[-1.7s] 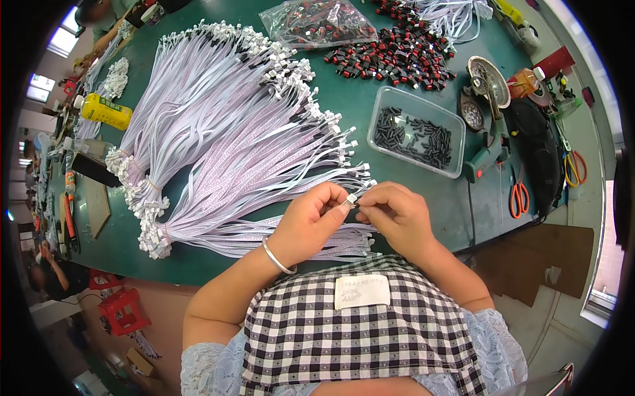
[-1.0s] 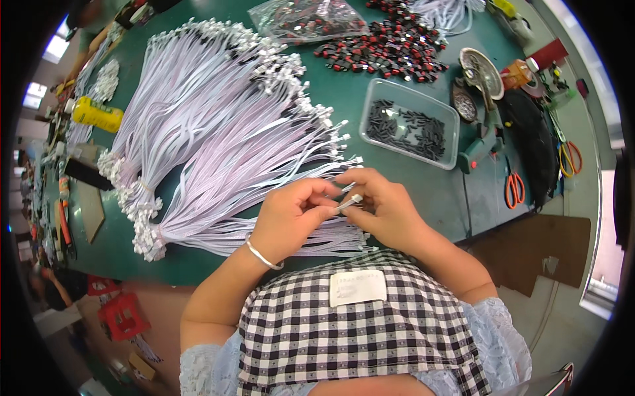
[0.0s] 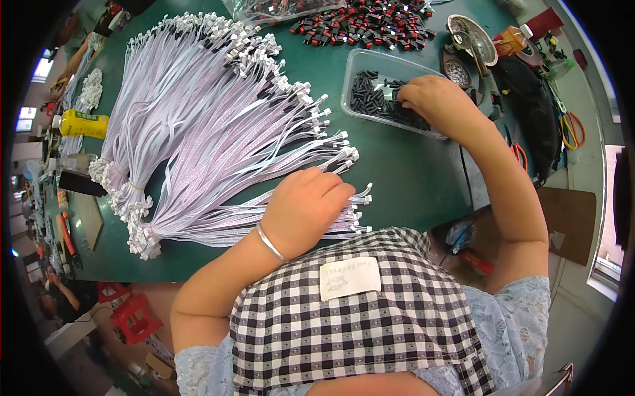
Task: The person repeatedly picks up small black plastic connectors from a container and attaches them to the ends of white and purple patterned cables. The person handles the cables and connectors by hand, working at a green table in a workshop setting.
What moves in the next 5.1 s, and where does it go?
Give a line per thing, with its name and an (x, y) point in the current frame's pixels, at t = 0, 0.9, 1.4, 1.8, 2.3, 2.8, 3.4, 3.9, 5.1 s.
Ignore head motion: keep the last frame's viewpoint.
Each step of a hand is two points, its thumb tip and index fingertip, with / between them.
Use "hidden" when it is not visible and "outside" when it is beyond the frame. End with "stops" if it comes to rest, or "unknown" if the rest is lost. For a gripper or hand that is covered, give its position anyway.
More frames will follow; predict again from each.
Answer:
white and purple flat cable: hidden (338, 167) (350, 173) (330, 173) (331, 172) (328, 169) (324, 167) (325, 168) (340, 179)
small black plastic connector: hidden (387, 170) (366, 163) (371, 172) (362, 172) (359, 170) (358, 175) (350, 175) (348, 182)
left hand: (338, 203)/(348, 193) (338, 185)/(343, 177) (357, 196)/(352, 188) (339, 193)/(332, 184) (337, 188)/(335, 179) (336, 183)/(334, 178) (334, 184)/(332, 179) (334, 185)/(332, 180) (324, 201)/(332, 184)
right hand: (408, 104)/(409, 100) (391, 163)/(391, 160) (371, 162)/(367, 155) (378, 172)/(373, 163) (368, 176)/(362, 166) (366, 173)/(360, 163) (366, 177)/(363, 170) (356, 181)/(354, 170) (353, 183)/(349, 174)

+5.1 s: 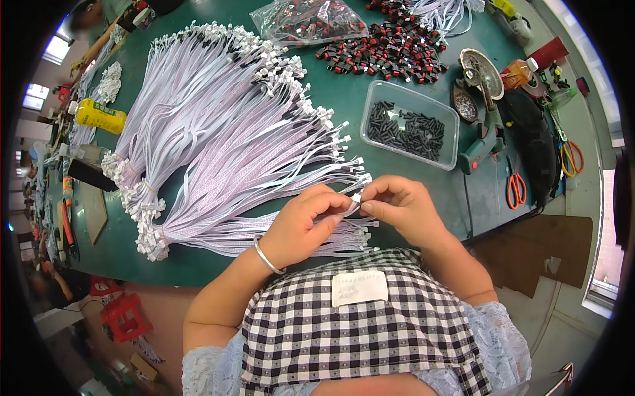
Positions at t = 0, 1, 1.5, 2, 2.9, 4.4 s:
white and purple flat cable: hidden hidden hidden (348, 199) (348, 197) (332, 195)
left hand: (337, 221)/(346, 206) (338, 189)/(344, 186) (341, 230)/(355, 222) (344, 211)/(343, 202) (345, 206)/(346, 199) (346, 208)/(339, 197)
right hand: (365, 206)/(362, 198) (429, 142)/(426, 127) (421, 135)/(419, 130) (423, 134)/(422, 127) (371, 193)/(364, 184) (360, 206)/(360, 199)

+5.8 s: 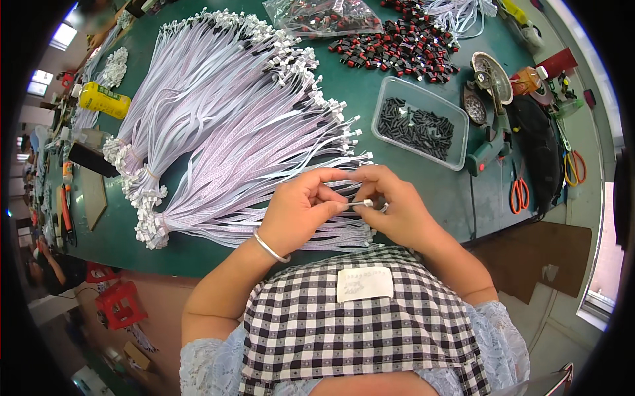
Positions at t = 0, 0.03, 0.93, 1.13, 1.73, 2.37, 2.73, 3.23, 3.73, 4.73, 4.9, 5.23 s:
white and purple flat cable: hidden hidden hidden hidden (376, 213) (355, 192) (354, 191) (344, 188) (346, 191) (350, 195) stops
left hand: (341, 206)/(342, 178) (342, 206)/(343, 178) (345, 201)/(352, 198) (347, 224)/(355, 218) (358, 220)/(367, 212) (360, 206)/(364, 200) (360, 200)/(357, 196) stops
right hand: (360, 208)/(350, 185) (359, 210)/(347, 182) (425, 136)/(421, 125) (424, 128)/(419, 120) (428, 130)/(425, 120) (407, 193)/(401, 188) (389, 207)/(384, 201) (377, 197)/(374, 192) (374, 200)/(376, 194) (376, 203)/(378, 196) stops

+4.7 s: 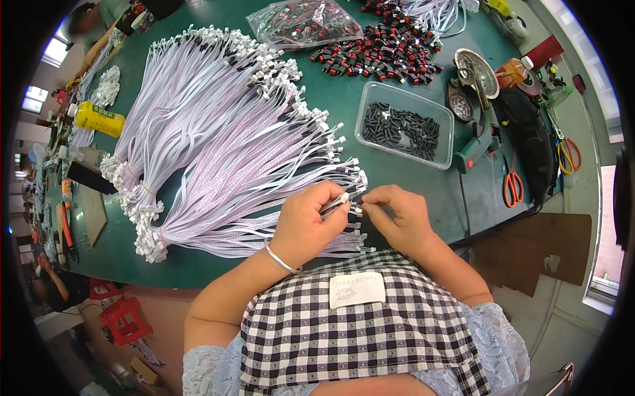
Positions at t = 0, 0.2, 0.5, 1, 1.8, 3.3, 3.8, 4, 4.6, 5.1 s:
white and purple flat cable: (338, 201) (339, 202) (340, 201) (339, 200) (350, 210) hidden hidden hidden hidden hidden
left hand: (342, 206)/(340, 203) (343, 207)/(340, 204) (343, 206)/(341, 203) (344, 206)/(341, 204) (338, 226)/(344, 207) (349, 206)/(350, 203) (348, 201)/(347, 197) (347, 201)/(346, 197) (346, 208)/(347, 202) (346, 208)/(346, 201)
right hand: (364, 207)/(366, 200) (364, 209)/(366, 202) (364, 210)/(365, 203) (363, 208)/(365, 201) (366, 210)/(365, 203) (403, 128)/(407, 123) (367, 191)/(360, 184) (364, 195)/(359, 184) (366, 196)/(362, 172) (362, 203)/(356, 176)

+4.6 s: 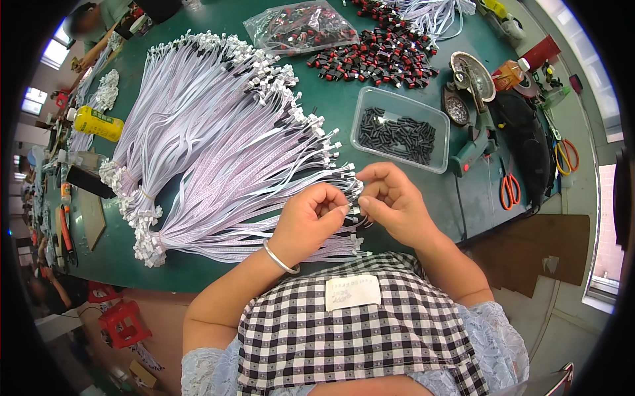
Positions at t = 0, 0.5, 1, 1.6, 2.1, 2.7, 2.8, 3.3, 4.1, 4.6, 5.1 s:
white and purple flat cable: hidden hidden hidden hidden hidden hidden hidden hidden hidden (349, 218) (337, 214)
small black plastic connector: hidden hidden hidden hidden hidden hidden hidden hidden hidden (385, 229) (367, 214)
left hand: (342, 212)/(343, 206) (342, 213)/(342, 206) (343, 215)/(342, 206) (338, 226)/(339, 206) (341, 221)/(339, 201) (335, 209)/(326, 193) (336, 209)/(327, 196) (333, 202)/(337, 198) (323, 213)/(328, 210) (335, 231)/(342, 225) (332, 223)/(332, 216)
right hand: (361, 201)/(357, 177) (357, 207)/(352, 181) (355, 213)/(348, 190) (356, 213)/(357, 206) (354, 221)/(351, 216) (355, 199)/(348, 186) (354, 207)/(349, 195) (409, 137)/(408, 122) (426, 140)/(428, 136) (391, 225)/(385, 222) (371, 220)/(370, 212)

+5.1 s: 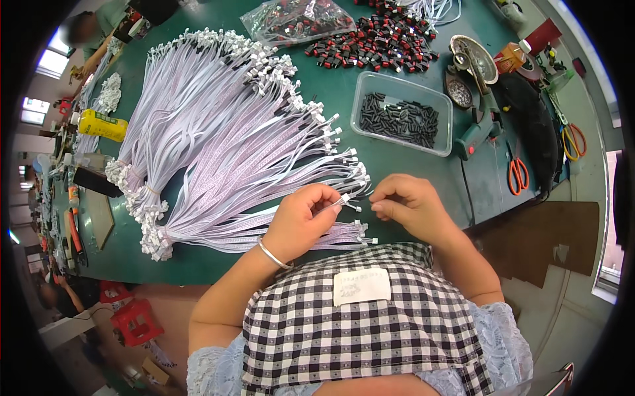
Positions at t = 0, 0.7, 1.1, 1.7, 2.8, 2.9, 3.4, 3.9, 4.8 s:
white and purple flat cable: (341, 201) (330, 193) (330, 193) (328, 192) (330, 196) (331, 197) (327, 195) (337, 201) (345, 203)
small black plastic connector: (371, 200) (355, 198) (348, 198) (344, 193) (341, 197) (342, 197) (338, 201) hidden hidden
left hand: (336, 210)/(336, 204) (333, 202)/(333, 197) (334, 203)/(334, 196) (333, 204)/(330, 193) (331, 207)/(328, 197) (332, 207)/(328, 197) (326, 206)/(327, 195) (329, 212)/(329, 202) (332, 211)/(334, 199)
right hand: (375, 206)/(374, 198) (361, 200)/(359, 194) (356, 200)/(354, 196) (351, 196)/(352, 192) (348, 197)/(344, 193) (347, 197)/(344, 192) (344, 204)/(341, 192) (347, 208)/(347, 205) (357, 205)/(360, 201)

